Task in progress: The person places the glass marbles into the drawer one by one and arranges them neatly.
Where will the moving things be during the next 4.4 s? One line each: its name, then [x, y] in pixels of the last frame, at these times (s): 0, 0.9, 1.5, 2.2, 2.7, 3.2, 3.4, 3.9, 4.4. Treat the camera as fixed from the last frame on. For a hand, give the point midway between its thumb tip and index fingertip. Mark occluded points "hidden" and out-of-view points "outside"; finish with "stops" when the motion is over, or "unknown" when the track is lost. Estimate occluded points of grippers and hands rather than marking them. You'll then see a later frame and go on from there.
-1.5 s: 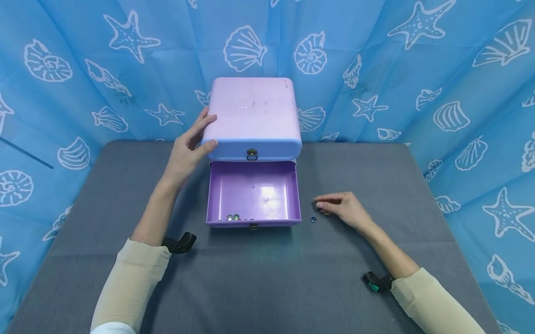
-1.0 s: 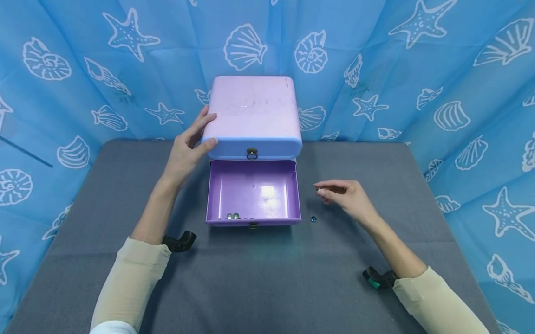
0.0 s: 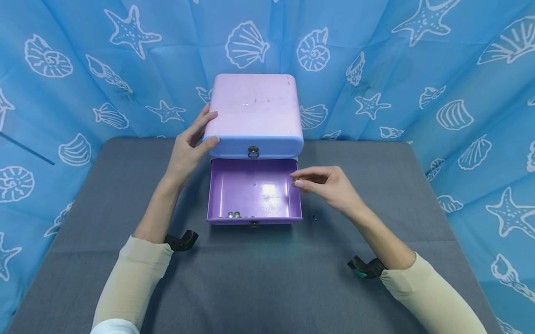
pinkish glass marble: [295, 180] [259, 183] [246, 189] [242, 201] [243, 203] [243, 214] stops
right hand: [300, 180] [264, 184] [251, 191] [247, 202] [247, 205] [247, 201] [248, 197] [260, 191] [278, 186]

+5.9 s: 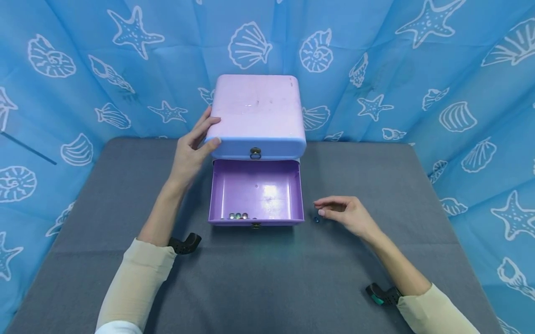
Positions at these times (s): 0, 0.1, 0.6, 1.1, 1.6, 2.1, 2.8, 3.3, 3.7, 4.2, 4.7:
blue glass marble: [317, 220] [317, 220] [317, 220] [316, 219] [316, 218] [316, 216] [318, 203] [312, 193] [299, 185] [277, 180] [264, 172]
right hand: [323, 208] [323, 210] [325, 216] [323, 219] [320, 218] [321, 216] [323, 203] [318, 195] [306, 187] [284, 181] [271, 174]

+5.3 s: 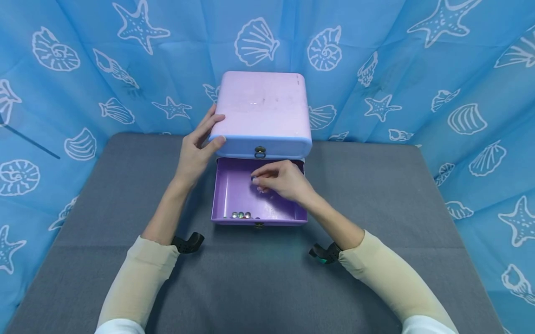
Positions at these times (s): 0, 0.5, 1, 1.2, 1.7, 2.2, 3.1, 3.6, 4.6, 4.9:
blue glass marble: [253, 178] [246, 188] [246, 192] [246, 194] [240, 215] stops
right hand: [258, 180] [251, 189] [251, 192] [251, 193] [252, 194] [256, 191] [260, 215] [259, 242] [260, 239] [258, 236]

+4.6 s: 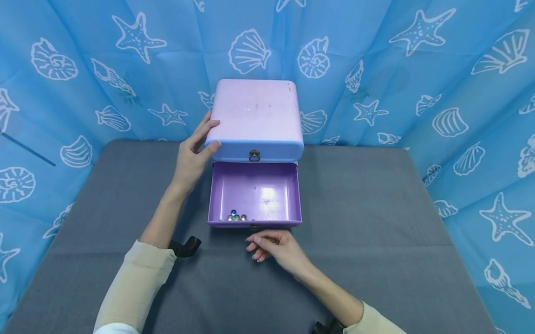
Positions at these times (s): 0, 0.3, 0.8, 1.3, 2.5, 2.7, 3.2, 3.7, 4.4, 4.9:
blue glass marble: [233, 212] [233, 212] [233, 212] [233, 212] [234, 204] [235, 199] hidden hidden hidden hidden
purple plastic drawer: [255, 196] [255, 196] [255, 196] [255, 196] [255, 192] [256, 189] [256, 183] [255, 178] [255, 174] [256, 173]
right hand: [255, 239] [253, 237] [251, 235] [251, 239] [252, 224] [253, 218] [254, 205] [252, 194] [252, 184] [253, 179]

